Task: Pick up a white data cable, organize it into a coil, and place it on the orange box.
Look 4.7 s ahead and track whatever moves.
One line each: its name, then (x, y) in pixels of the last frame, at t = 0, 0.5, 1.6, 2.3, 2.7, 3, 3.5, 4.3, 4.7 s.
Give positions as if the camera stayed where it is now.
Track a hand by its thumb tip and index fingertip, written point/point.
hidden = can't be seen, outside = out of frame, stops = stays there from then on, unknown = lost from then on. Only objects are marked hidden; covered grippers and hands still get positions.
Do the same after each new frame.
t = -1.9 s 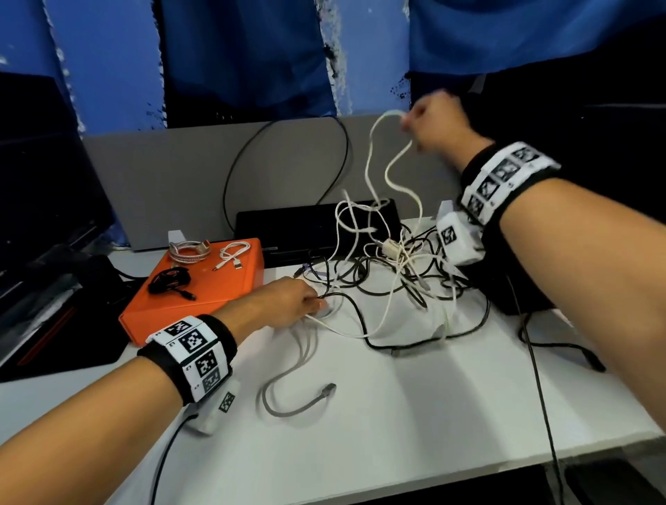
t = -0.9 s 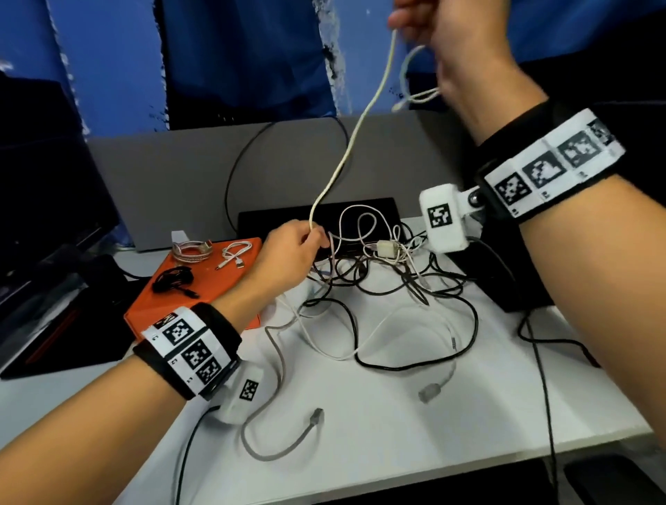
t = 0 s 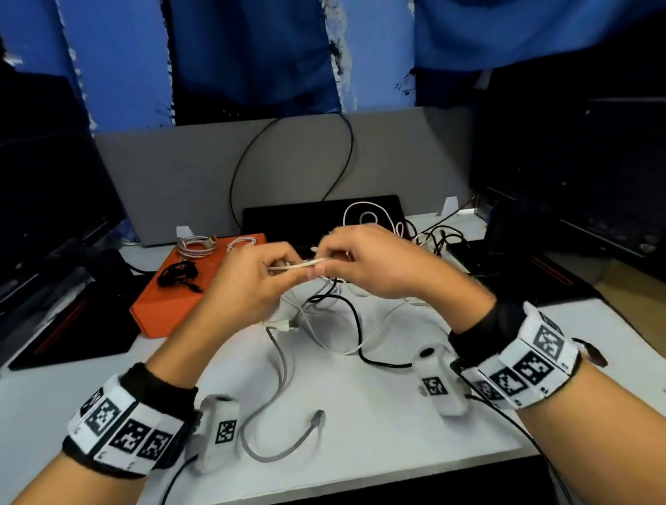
cream USB cable: (302, 264) (301, 251) (293, 268) (294, 215) (290, 231) (327, 262) (322, 284) (305, 262) (302, 293)
left hand: (315, 265)/(300, 277) (286, 235)/(275, 275) (294, 255)/(317, 287) (245, 203)/(307, 189) (297, 250)/(312, 236) (298, 265)/(298, 307) (300, 255)/(305, 289) (306, 258)/(312, 289) (304, 262)/(320, 280)
right hand: (313, 269)/(322, 275) (326, 261)/(311, 237) (303, 252)/(296, 249) (331, 223)/(309, 228) (290, 294)/(303, 297) (295, 268)/(300, 252) (304, 244)/(321, 269) (310, 270)/(322, 271) (310, 235)/(321, 273)

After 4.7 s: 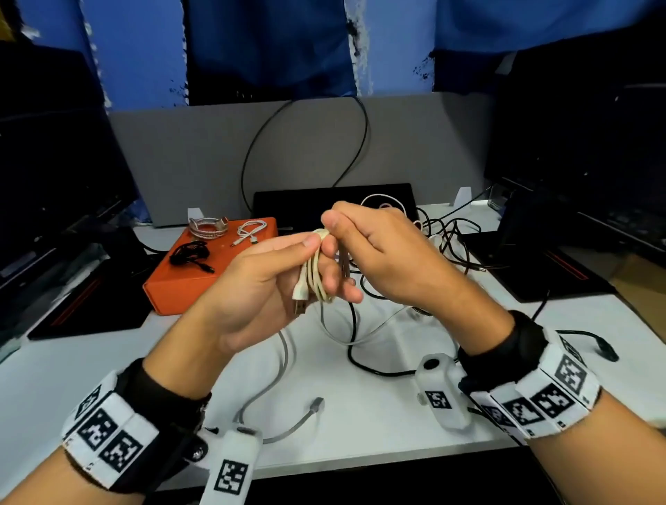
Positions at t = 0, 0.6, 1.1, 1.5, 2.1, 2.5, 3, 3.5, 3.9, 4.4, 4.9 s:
cream USB cable: (314, 273) (231, 201) (297, 276) (290, 210) (289, 242) (317, 239) (319, 237) (271, 192) (319, 240) (312, 234) (317, 235)
left hand: (318, 241)/(333, 260) (202, 173)/(230, 153) (313, 249)/(311, 285) (259, 196)/(270, 209) (295, 222)/(307, 243) (291, 203)/(301, 245) (290, 197)/(306, 237) (234, 167)/(262, 182) (322, 246)/(305, 267) (294, 203)/(310, 234) (295, 201)/(312, 239)
right hand: (324, 215)/(334, 254) (327, 240)/(315, 247) (318, 264)/(331, 264) (351, 221)/(355, 240) (341, 225)/(328, 164) (320, 213)/(316, 247) (322, 206)/(321, 239) (309, 253)/(297, 266) (317, 301)/(345, 308) (322, 203)/(298, 240) (329, 200)/(321, 241)

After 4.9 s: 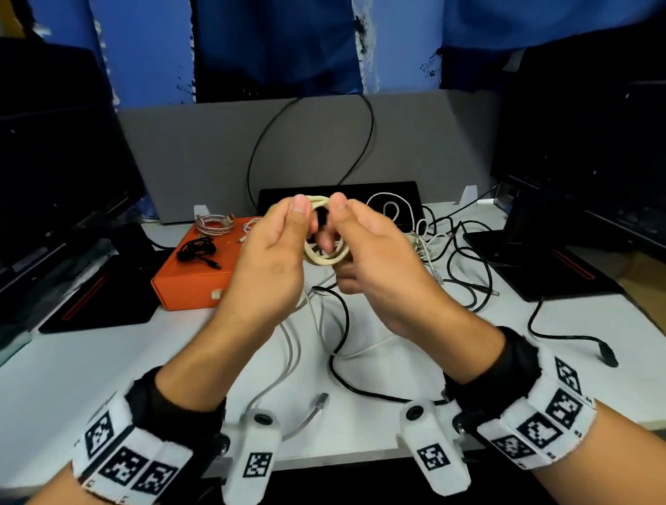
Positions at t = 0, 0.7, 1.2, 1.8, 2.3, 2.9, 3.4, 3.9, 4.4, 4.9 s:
cream USB cable: (325, 231) (325, 229) (322, 207) (316, 220) (311, 249) (329, 248) (327, 239) (316, 245) (322, 275) (272, 231)
left hand: (303, 197)/(319, 235) (302, 220)/(309, 232) (307, 200)/(310, 201) (314, 215)/(290, 209) (313, 235)/(318, 233) (312, 205)/(313, 242) (300, 200)/(308, 223) (300, 211)/(310, 219) (326, 238)/(316, 265) (267, 232)/(275, 214)
right hand: (337, 196)/(328, 236) (335, 206)/(345, 239) (333, 190)/(323, 226) (331, 197)/(320, 225) (311, 218)/(329, 259) (346, 213)/(355, 247) (333, 212)/(319, 215) (305, 257)/(311, 261) (352, 263)/(328, 264) (345, 255)/(335, 232)

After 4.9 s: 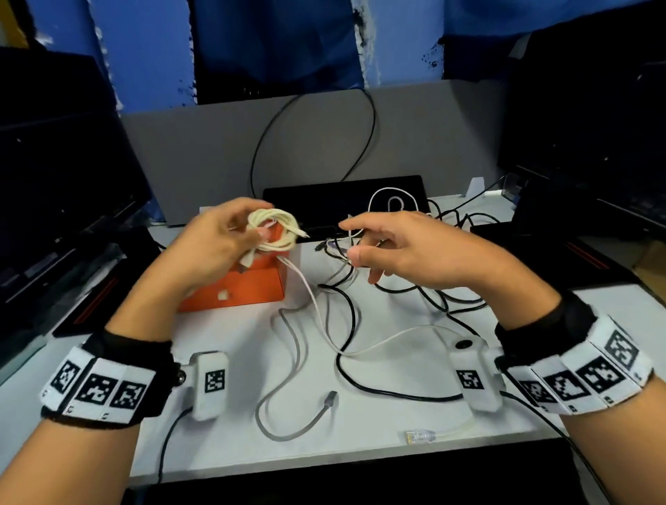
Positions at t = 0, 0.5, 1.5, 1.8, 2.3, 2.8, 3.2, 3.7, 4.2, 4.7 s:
cream USB cable: (274, 230) (250, 232) stops
white USB cable: (391, 200) (391, 200) (391, 200) (391, 200) (391, 200) (391, 200) (385, 201) (388, 180) (367, 172) (382, 198)
left hand: (270, 231)/(277, 213) (246, 227)/(239, 223) (362, 356)/(361, 313) (354, 326)/(343, 293) (350, 293)/(343, 267) (357, 313)/(364, 280) (330, 268)/(335, 274) (352, 214)/(341, 194) (337, 178)/(346, 192) (361, 243)/(354, 253)
right hand: (348, 253)/(337, 229) (341, 300)/(339, 289) (392, 276)/(378, 283) (400, 237)/(406, 243) (389, 232)/(397, 242) (374, 154)/(375, 157) (429, 258)/(419, 259) (357, 116)/(362, 134) (381, 179)/(366, 171) (417, 212)/(401, 207)

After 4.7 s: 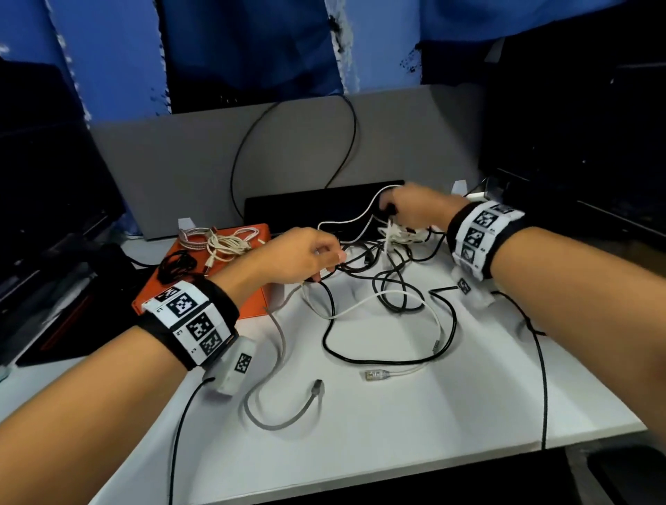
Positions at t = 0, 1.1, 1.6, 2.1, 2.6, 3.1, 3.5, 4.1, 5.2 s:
white USB cable: (364, 208) (331, 210) (333, 214) (289, 213) (241, 261) (285, 247) (299, 252) (264, 239) (309, 255)
left hand: (345, 254)/(339, 263) (221, 204)/(246, 212) (263, 188)/(271, 208) (268, 202)/(262, 237) (210, 176)/(247, 177) (284, 240)/(294, 263) (293, 242)/(309, 259) (250, 209)/(287, 200) (299, 231)/(342, 249)
right hand: (401, 218)/(385, 214) (450, 159)/(427, 163) (342, 161)/(333, 165) (326, 208)/(318, 227) (275, 288)/(263, 280) (305, 227)/(311, 251) (314, 221)/(333, 254) (301, 279)/(302, 297) (317, 217)/(340, 248)

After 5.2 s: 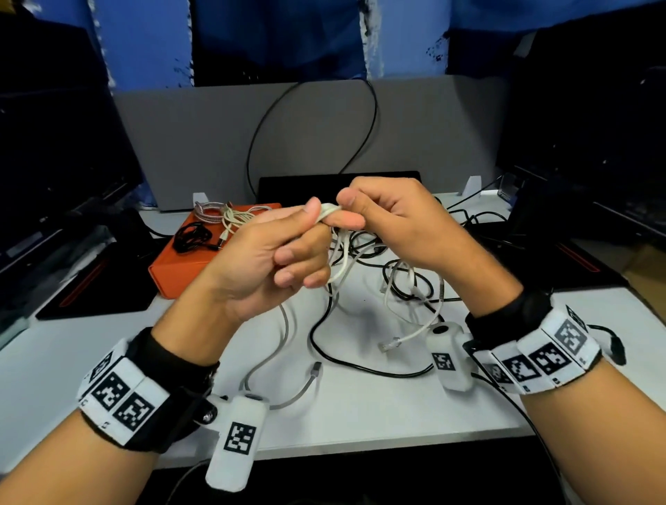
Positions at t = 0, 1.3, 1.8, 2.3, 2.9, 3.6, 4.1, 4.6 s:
white USB cable: (333, 224) (331, 216) (310, 212) (311, 198) (326, 232) (340, 222) (250, 215) (313, 222)
left hand: (321, 205)/(361, 225) (300, 184)/(313, 207) (306, 188)/(314, 230) (287, 179)/(331, 171) (325, 227)/(327, 260) (315, 197)/(332, 216) (212, 170)/(243, 165) (305, 202)/(340, 235)
right hand: (338, 193)/(358, 225) (329, 182)/(339, 222) (327, 183)/(316, 231) (341, 202)/(315, 193) (335, 231)/(348, 233) (337, 186)/(343, 215) (307, 277)/(306, 283) (339, 197)/(335, 214)

